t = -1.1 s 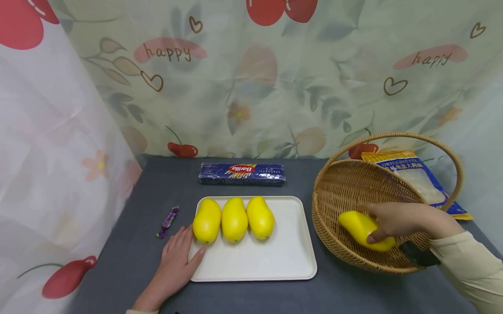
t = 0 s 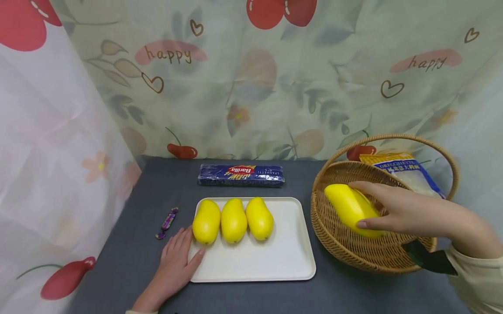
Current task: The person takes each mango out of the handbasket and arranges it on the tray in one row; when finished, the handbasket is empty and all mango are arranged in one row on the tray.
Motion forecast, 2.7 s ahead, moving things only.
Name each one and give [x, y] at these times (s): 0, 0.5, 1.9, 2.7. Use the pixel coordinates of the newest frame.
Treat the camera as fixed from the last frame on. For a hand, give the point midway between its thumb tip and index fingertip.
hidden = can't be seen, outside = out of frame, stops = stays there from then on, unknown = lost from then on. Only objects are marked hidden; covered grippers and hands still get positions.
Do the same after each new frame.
yellow mango: [354, 210] [327, 208] [288, 213] hidden
right hand: [347, 202] [323, 201] [285, 213] unknown

